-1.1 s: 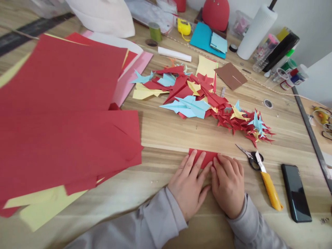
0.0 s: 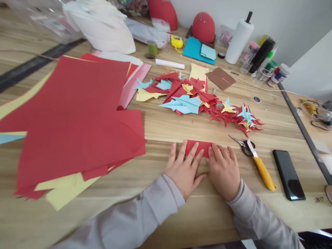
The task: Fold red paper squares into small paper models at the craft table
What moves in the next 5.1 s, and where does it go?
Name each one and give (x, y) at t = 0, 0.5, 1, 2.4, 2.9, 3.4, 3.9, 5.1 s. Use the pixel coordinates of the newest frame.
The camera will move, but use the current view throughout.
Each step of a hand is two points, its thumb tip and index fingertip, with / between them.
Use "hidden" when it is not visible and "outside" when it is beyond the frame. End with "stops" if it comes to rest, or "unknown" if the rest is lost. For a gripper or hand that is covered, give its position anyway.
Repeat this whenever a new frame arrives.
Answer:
small folded red paper: (199, 149) (200, 148) (206, 140) (206, 140) (206, 138) (207, 140) (208, 138) (208, 137)
left hand: (207, 173)/(204, 151) (197, 169)/(192, 148) (201, 141)/(197, 129) (203, 143)/(201, 139) (198, 142)/(202, 138) (199, 143)/(203, 138) (203, 146)/(206, 138) (197, 135)/(201, 127)
right hand: (208, 159)/(207, 148) (208, 158)/(208, 148) (210, 155)/(208, 149) (211, 151)/(206, 145) (201, 152)/(200, 142) (202, 163)/(202, 164) (206, 154)/(202, 146) (203, 155)/(201, 144)

